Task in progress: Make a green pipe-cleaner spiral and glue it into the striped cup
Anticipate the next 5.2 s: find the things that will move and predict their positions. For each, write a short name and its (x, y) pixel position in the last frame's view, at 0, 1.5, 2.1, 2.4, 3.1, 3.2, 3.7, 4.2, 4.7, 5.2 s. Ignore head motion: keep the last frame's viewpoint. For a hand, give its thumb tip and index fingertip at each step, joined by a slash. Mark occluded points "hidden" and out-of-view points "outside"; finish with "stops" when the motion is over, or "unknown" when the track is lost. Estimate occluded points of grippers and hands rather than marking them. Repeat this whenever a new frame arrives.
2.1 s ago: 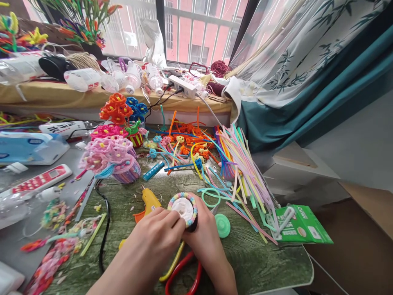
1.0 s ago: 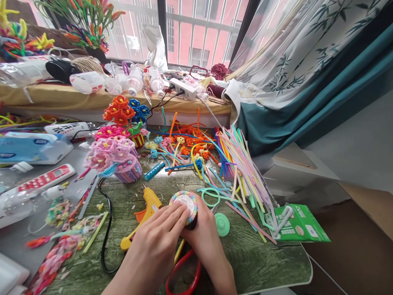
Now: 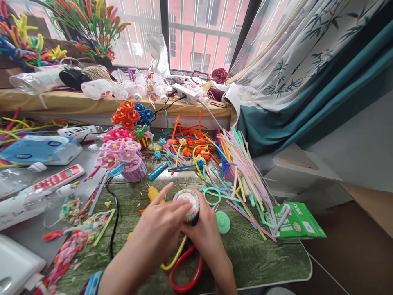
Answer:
pastel striped cup: (187, 206) (184, 206) (184, 210) (190, 207) (186, 216) (186, 216) (180, 206) (177, 205) (178, 207) (178, 210)
left hand: (178, 212)/(194, 210) (192, 205)/(189, 186) (191, 197)/(189, 183) (188, 196)/(189, 182) (197, 211)/(193, 190) (197, 211)/(195, 192) (189, 195)/(184, 185) (186, 196)/(182, 185) (188, 203)/(182, 186) (180, 195)/(181, 186)
right hand: (182, 218)/(189, 192) (178, 216)/(185, 187) (176, 220)/(186, 192) (176, 219)/(195, 189) (183, 234)/(182, 196) (183, 234)/(182, 196) (173, 215)/(187, 187) (172, 207)/(181, 187) (172, 213)/(181, 189) (166, 218)/(181, 191)

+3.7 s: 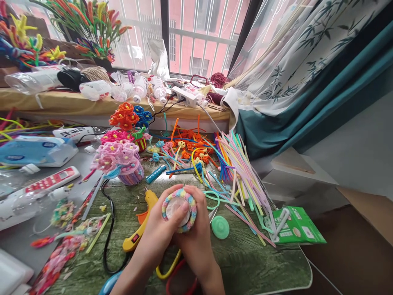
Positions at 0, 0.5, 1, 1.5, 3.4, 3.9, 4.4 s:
yellow hot glue gun: (149, 209) (149, 209) (149, 209) (149, 209) hidden (143, 235) (142, 234)
left hand: (189, 200)/(184, 189) (186, 200)/(182, 188) (187, 207)/(181, 189) (180, 199)/(180, 190) unknown
right hand: (172, 220)/(187, 190) (172, 211)/(180, 191) (171, 218)/(180, 193) (165, 222)/(180, 195) (176, 220)/(197, 195) (176, 223)/(191, 194) (176, 217)/(192, 193)

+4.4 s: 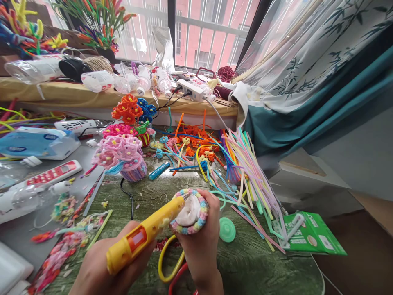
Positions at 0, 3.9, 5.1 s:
pastel striped cup: (189, 211) (201, 214) (201, 216)
right hand: (180, 218)/(198, 193) (201, 213)/(212, 203) (200, 214)/(211, 204)

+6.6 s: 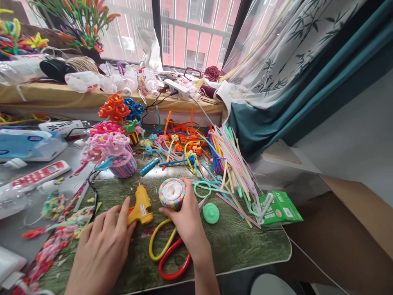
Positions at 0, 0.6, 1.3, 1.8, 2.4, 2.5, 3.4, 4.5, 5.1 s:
pastel striped cup: (172, 193) (173, 193) (173, 193) (173, 193) (174, 193) (174, 193) (179, 196) stops
yellow hot glue gun: (141, 208) (105, 230) stops
green pipe-cleaner ring: (202, 189) (200, 188) (196, 184) (172, 190) (173, 190) (174, 190) (177, 193) stops
left hand: (127, 220)/(128, 201) (154, 208)/(162, 200) (146, 198)/(153, 195) (162, 193)/(164, 185) (164, 194)/(166, 187) (165, 195)/(166, 188) (171, 197)/(174, 189) (171, 200)/(174, 192) (170, 195)/(174, 189)
right hand: (164, 210)/(180, 181) (210, 189)/(208, 196) (203, 180)/(204, 187) (183, 186)/(184, 186) (182, 196)/(179, 187) (181, 196)/(178, 187) (169, 207)/(177, 183) (177, 204)/(181, 181) (175, 203)/(182, 180)

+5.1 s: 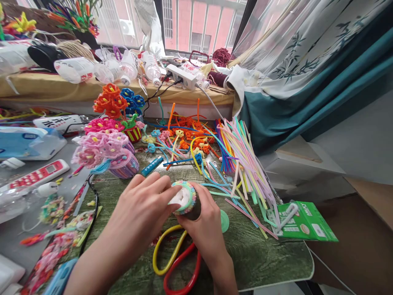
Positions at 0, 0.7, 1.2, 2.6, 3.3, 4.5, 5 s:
left hand: (176, 203)/(180, 196) (173, 192)/(174, 199) (165, 217)/(175, 214) (162, 212)/(165, 201) (170, 209)/(167, 193) (171, 204)/(169, 191) (171, 205)/(164, 184)
right hand: (181, 210)/(188, 185) (181, 216)/(184, 184) (208, 213)/(198, 202) (202, 207)/(191, 202) (194, 206)/(197, 190) (193, 204)/(191, 189) (193, 206)/(191, 191)

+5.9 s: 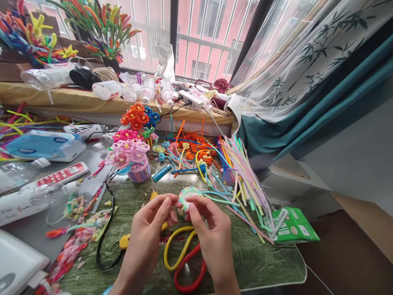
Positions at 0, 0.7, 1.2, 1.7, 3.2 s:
left hand: (173, 199)/(177, 202) (174, 194)/(176, 211) (183, 199)/(181, 204) (179, 193)/(178, 207) (172, 194)/(172, 200)
right hand: (190, 205)/(184, 202) (186, 208)/(180, 207) (186, 204)/(180, 203) (186, 203)/(179, 202) (222, 205)/(219, 203)

